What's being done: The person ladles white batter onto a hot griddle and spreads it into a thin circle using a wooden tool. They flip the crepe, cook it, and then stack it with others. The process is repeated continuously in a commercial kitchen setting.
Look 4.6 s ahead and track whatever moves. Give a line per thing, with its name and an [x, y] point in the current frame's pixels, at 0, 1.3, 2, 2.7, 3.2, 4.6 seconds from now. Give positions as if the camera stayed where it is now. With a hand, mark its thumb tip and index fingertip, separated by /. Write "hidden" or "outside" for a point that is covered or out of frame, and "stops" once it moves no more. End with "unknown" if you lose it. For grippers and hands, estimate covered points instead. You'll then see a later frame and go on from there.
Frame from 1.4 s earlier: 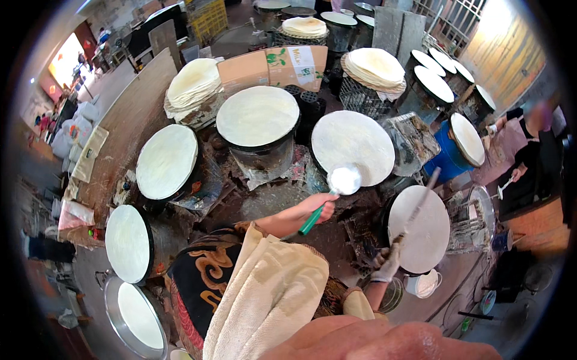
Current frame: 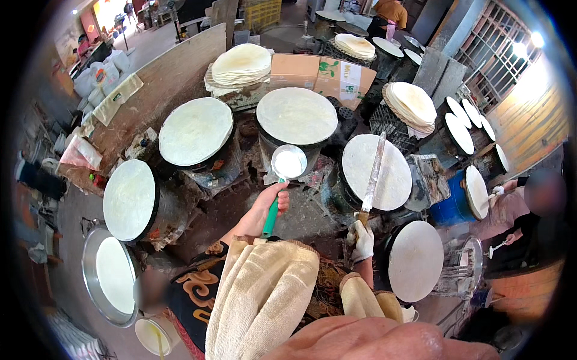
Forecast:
metal ladle with green handle: [282, 180] [285, 155] [217, 224] [132, 206] [123, 263] [135, 283]
long wooden spreader: [372, 180] [366, 187] [186, 222] [131, 218] [127, 274] [141, 293]
left hand: [288, 181]/[278, 194] [285, 169]/[292, 164] [227, 230]/[226, 237] [136, 214]/[136, 222] [129, 267]/[131, 269] [142, 288]/[145, 292]
right hand: [359, 222]/[357, 217] [365, 217]/[354, 222] [235, 242]/[227, 235] [221, 176]/[222, 176] [180, 175]/[183, 178] [161, 251]/[161, 251]

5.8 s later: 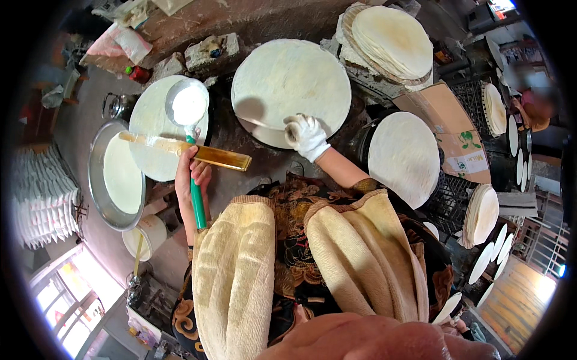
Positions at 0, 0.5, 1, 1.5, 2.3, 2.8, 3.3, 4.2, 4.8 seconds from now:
metal ladle with green handle: [190, 131] [198, 122] [205, 115] [217, 110] [196, 132] [141, 137] [157, 169] [139, 200] [38, 226]
long wooden spreader: [186, 150] [192, 138] [198, 130] [208, 124] [169, 139] [269, 31] [214, 79] [138, 200] [59, 191]
thin round crepe: [291, 90] [366, 17] [387, 39] [390, 39] [395, 40] stops
left hand: [191, 147]/[189, 157] [198, 136]/[198, 145] [206, 130]/[205, 139] [213, 123]/[213, 130] [203, 140]/[203, 147] [142, 152]/[154, 158] [154, 178]/[160, 186] [140, 196]/[141, 199] [41, 221]/[44, 221]
right hand: [288, 131]/[290, 124] [424, 12]/[428, 17] [429, 64]/[423, 67] [417, 73]/[411, 76] [223, 162]/[217, 148] [274, 89]/[269, 84] [243, 126]/[242, 128] [144, 198]/[149, 197] [70, 188]/[76, 188]

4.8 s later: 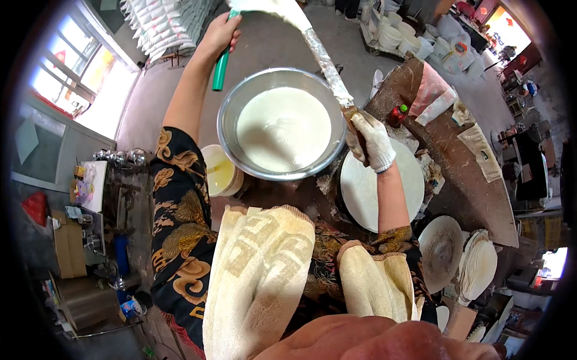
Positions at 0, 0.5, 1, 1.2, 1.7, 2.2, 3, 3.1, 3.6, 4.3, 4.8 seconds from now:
metal ladle with green handle: [234, 13] [293, 111] [420, 176] [451, 229] [446, 280] [456, 272] [454, 239] [449, 237] [433, 238] [385, 272] [413, 265]
long wooden spreader: [332, 79] [357, 159] [431, 238] [435, 290] [436, 302] [436, 305] [446, 287] [446, 309] [451, 277] [459, 265] [441, 273]
left hand: [245, 20]/[243, 26] [292, 110]/[289, 114] [414, 174]/[414, 179] [449, 230]/[447, 235] [443, 281]/[441, 280] [449, 262]/[459, 270] [441, 236]/[456, 236] [436, 233]/[452, 232] [417, 241]/[433, 233] [367, 276]/[388, 272] [400, 277]/[414, 261]
right hand: [357, 115]/[346, 117] [386, 190]/[380, 193] [418, 288]/[428, 281] [413, 317]/[411, 313] [415, 318]/[408, 314] [406, 322]/[406, 319] [419, 313]/[417, 308] [423, 325]/[421, 318] [430, 312]/[424, 309] [450, 299]/[447, 293] [448, 298]/[444, 292]

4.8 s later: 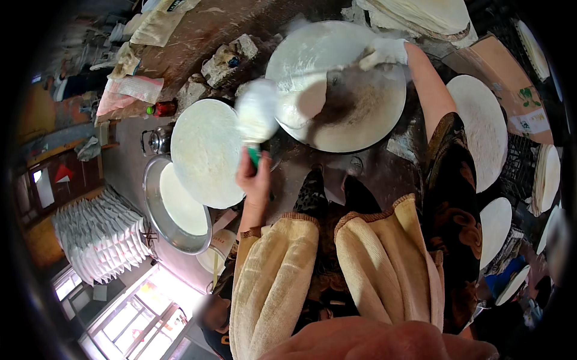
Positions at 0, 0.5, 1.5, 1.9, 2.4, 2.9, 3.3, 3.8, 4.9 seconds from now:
metal ladle with green handle: [253, 139] [190, 149] [196, 159] [194, 166] [182, 195] [197, 185] [213, 174] [235, 158] [281, 148]
long wooden spreader: [320, 72] [334, 96] [394, 119] [298, 133] [358, 126] [374, 105] [373, 107] [393, 100] [402, 113]
left hand: [263, 156]/[246, 142] [196, 157]/[202, 158] [195, 170]/[203, 165] [193, 173]/[200, 162] [188, 198]/[197, 206] [201, 189]/[211, 201] [214, 182]/[224, 187] [234, 168]/[244, 178] [282, 154]/[286, 162]
right hand: [364, 66]/[361, 65] [398, 90]/[404, 89] [444, 125]/[440, 118] [321, 181]/[324, 179] [364, 171]/[371, 166] [387, 153]/[392, 150] [392, 156]/[398, 153] [412, 144]/[415, 141] [397, 134]/[397, 123]

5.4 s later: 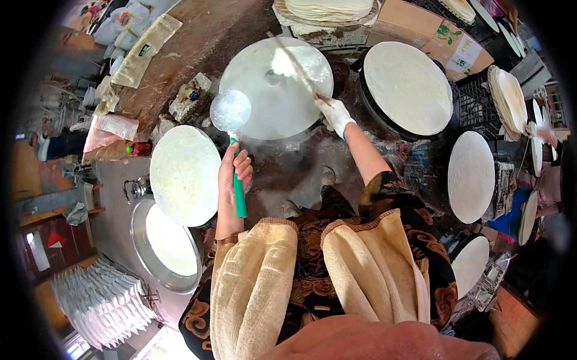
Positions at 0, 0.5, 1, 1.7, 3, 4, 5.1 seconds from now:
metal ladle with green handle: [234, 137] [234, 117] [250, 100] [133, 175] [231, 210] [317, 230] [303, 228]
long wooden spreader: [297, 69] [285, 85] [291, 83] [287, 154] [206, 193] [309, 239] [296, 239]
left hand: [232, 145]/[233, 159] [237, 116]/[240, 123] [256, 100]/[258, 102] [136, 183]/[145, 194] [224, 210]/[225, 231] [315, 239]/[309, 252] [303, 242]/[300, 254]
right hand: [317, 102]/[315, 98] [324, 106]/[320, 104] [309, 124]/[307, 118] [306, 168]/[305, 168] [248, 231]/[248, 215] [416, 197]/[412, 197] [412, 185]/[410, 184]

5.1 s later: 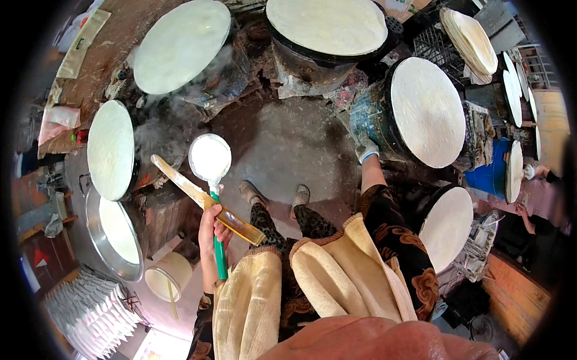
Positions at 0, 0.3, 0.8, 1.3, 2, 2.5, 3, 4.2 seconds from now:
metal ladle with green handle: [215, 188] [205, 202] [161, 237] [117, 247] [111, 246] [102, 211] [99, 127] [98, 150]
long wooden spreader: [207, 202] [199, 212] [160, 244] [121, 255] [115, 254] [105, 220] [98, 138] [97, 158]
thin round crepe: [111, 149] [111, 149] [111, 149] [111, 149] [96, 150] [81, 77] outside outside
left hand: [217, 205]/[214, 220] [210, 213]/[208, 232] [167, 241]/[170, 247] [123, 250]/[126, 256] [116, 248]/[120, 257] [107, 215]/[109, 221] [101, 135]/[101, 140] [103, 145]/[105, 153]
right hand: [369, 142]/[367, 142] [325, 130]/[320, 131] [206, 139]/[208, 142] [144, 160]/[131, 153] [125, 146]/[122, 141] [97, 25]/[105, 19] outside [167, 28]/[168, 35]

